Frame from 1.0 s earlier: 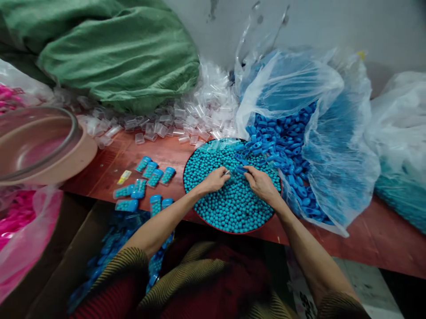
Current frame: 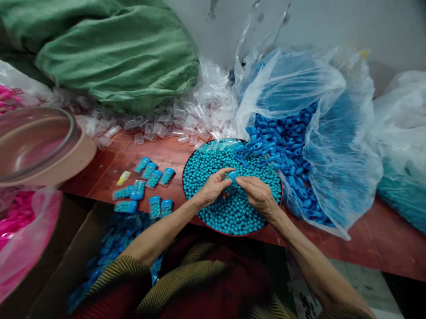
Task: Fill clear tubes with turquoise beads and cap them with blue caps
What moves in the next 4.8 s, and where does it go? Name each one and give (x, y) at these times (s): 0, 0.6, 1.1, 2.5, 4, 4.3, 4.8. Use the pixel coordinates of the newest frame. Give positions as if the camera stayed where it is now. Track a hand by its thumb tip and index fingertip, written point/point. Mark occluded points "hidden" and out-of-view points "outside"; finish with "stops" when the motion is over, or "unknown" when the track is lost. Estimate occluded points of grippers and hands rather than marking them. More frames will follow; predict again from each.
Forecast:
clear tube of turquoise beads: (229, 180) (228, 184) (227, 185) (144, 176) (140, 176) stops
blue cap: (232, 176) (232, 180) (231, 183) hidden (142, 171) stops
blue cap: hidden hidden hidden (244, 157) (246, 173) (253, 187) (248, 174)
left hand: (235, 180)/(235, 170) (231, 184)/(236, 174) (231, 186)/(231, 177) (167, 174)/(165, 165) (230, 176)/(231, 173) (229, 174)/(228, 172) (231, 177)/(229, 174)
right hand: (244, 186)/(232, 180) (237, 185)/(231, 180) (240, 181)/(238, 170) (244, 161)/(243, 155) (247, 175)/(245, 166) (261, 176)/(247, 169) (250, 177)/(245, 173)

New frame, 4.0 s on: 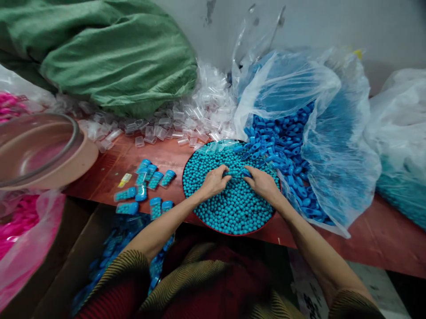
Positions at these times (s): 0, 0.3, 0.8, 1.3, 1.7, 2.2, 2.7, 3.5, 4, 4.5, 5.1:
clear tube of turquoise beads: (228, 175) (226, 172) (227, 173) (227, 176) (228, 176) (227, 180) (228, 182) (227, 180) (224, 187) (157, 183) (154, 189)
blue cap: (246, 173) (252, 187) (247, 174) (241, 171) (232, 173) (230, 177) (231, 181) (229, 176) (225, 180) (160, 178) (155, 181)
blue cap: hidden hidden hidden hidden hidden hidden hidden hidden hidden (245, 148) (244, 166)
left hand: (230, 176)/(230, 173) (228, 174)/(228, 173) (230, 177)/(228, 174) (228, 179)/(227, 175) (232, 178)/(231, 172) (231, 180)/(232, 170) (231, 186)/(231, 176) (229, 184)/(229, 168) (230, 184)/(227, 178) (161, 180)/(160, 171) (225, 173)/(224, 167)
right hand: (246, 175)/(244, 166) (260, 175)/(246, 169) (249, 177)/(244, 173) (243, 177)/(238, 169) (239, 179)/(233, 171) (237, 182)/(231, 179) (236, 177)/(239, 163) (223, 192)/(228, 170) (215, 197)/(223, 175) (250, 157)/(243, 153) (241, 167)/(243, 165)

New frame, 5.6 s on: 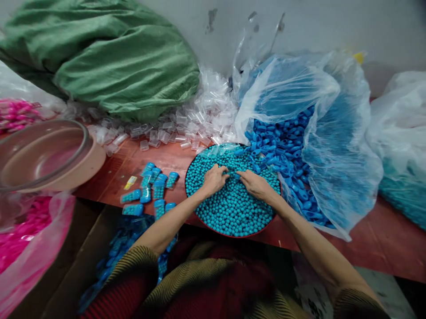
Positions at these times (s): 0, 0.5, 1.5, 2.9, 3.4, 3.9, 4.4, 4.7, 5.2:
clear tube of turquoise beads: (229, 175) (228, 173) (224, 180) (227, 185) (224, 189) (164, 182) (170, 192) stops
blue cap: (236, 175) (238, 172) (239, 184) (228, 178) (224, 182) (163, 177) (168, 185) stops
left hand: (228, 175)/(228, 172) (226, 173)/(226, 172) (224, 181)/(226, 173) (230, 183)/(231, 171) (230, 184)/(227, 180) (166, 176)/(166, 168) (228, 173)/(228, 167) stops
right hand: (238, 177)/(234, 171) (240, 174)/(236, 170) (241, 183)/(240, 185) (221, 197)/(227, 170) (217, 198)/(222, 179) (262, 172)/(250, 166) (255, 169)/(253, 170) (252, 171)/(252, 173) (242, 168)/(241, 164)

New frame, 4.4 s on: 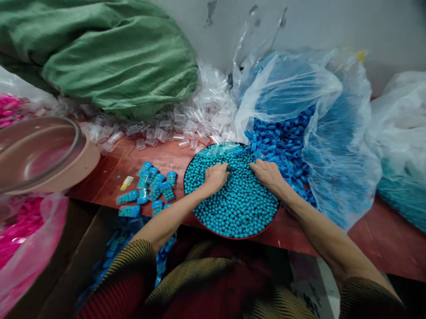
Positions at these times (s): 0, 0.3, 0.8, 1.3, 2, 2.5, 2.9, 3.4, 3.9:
clear tube of turquoise beads: hidden (229, 171) (229, 169) (229, 169) (227, 185) (229, 181) (231, 187) (230, 186) (167, 180)
blue cap: hidden (252, 161) (246, 164) (236, 166) (230, 182) (231, 177) (231, 179) (229, 177) (173, 177)
left hand: (228, 173)/(228, 167) (230, 175)/(229, 170) (228, 172)/(228, 170) (228, 172)/(228, 170) (232, 186)/(231, 178) (231, 183)/(232, 170) (234, 183)/(235, 175) (232, 182)/(232, 174) (172, 176)/(172, 169)
right hand: (255, 169)/(253, 170) (252, 171)/(252, 173) (243, 168)/(241, 164) (239, 171)/(235, 168) (236, 187)/(230, 187) (233, 185)/(229, 171) (223, 195)/(230, 171) (222, 195)/(228, 170) (228, 227)/(220, 220)

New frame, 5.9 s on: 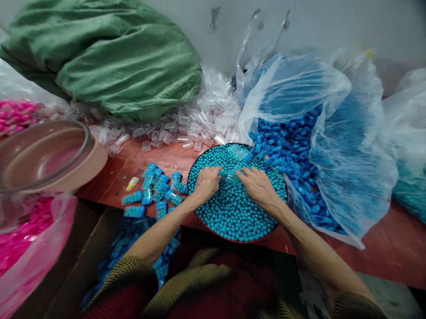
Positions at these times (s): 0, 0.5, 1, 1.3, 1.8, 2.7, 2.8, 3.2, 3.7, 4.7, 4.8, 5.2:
bunch of clear tubes: (226, 175) (215, 171) (229, 190) (228, 185) (227, 180) (231, 180) (230, 181) (227, 181) (234, 182) (222, 186) (223, 187) (226, 188)
left hand: (219, 177)/(222, 172) (216, 175)/(219, 169) (228, 197)/(233, 185) (229, 195)/(230, 185) (233, 190)/(227, 166) (229, 192)/(232, 169) (229, 193)/(232, 173) (228, 192)/(230, 176) (234, 194)/(235, 165) (222, 199)/(223, 172) (222, 200)/(223, 172) (230, 198)/(231, 175)
right hand: (244, 178)/(237, 174) (235, 178)/(233, 179) (236, 186)/(231, 186) (240, 171)/(240, 165) (233, 181)/(231, 185) (236, 171)/(230, 173) (233, 159)/(231, 160) (231, 155)/(230, 151) (238, 172)/(229, 169) (230, 199)/(227, 196) (233, 193)/(229, 190) (226, 175)/(224, 165)

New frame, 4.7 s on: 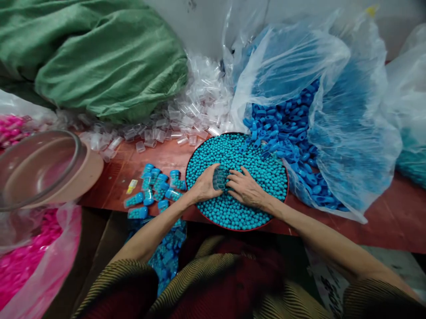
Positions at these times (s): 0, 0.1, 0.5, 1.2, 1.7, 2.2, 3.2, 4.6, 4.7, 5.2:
bunch of clear tubes: (220, 179) (222, 179) (224, 180) (220, 175) (226, 171) (226, 170) (225, 174) stops
blue cap: hidden hidden hidden hidden hidden hidden (245, 169) (253, 177) (242, 172) (251, 176)
left hand: (222, 191)/(220, 165) (222, 192)/(220, 165) (229, 189)/(229, 166) (219, 186)/(220, 165) (234, 182)/(224, 159) (234, 185)/(230, 162) (226, 184)/(224, 179) (226, 185)/(228, 178) (226, 184)/(227, 178) (221, 182)/(222, 176)
right hand: (230, 190)/(227, 188) (232, 184)/(228, 182) (223, 167)/(220, 157) (251, 156)/(246, 157) (245, 149)/(237, 152) (227, 161)/(223, 154) (251, 170)/(248, 163) (251, 179)/(249, 177) (246, 176)/(242, 171) (252, 168)/(258, 170)

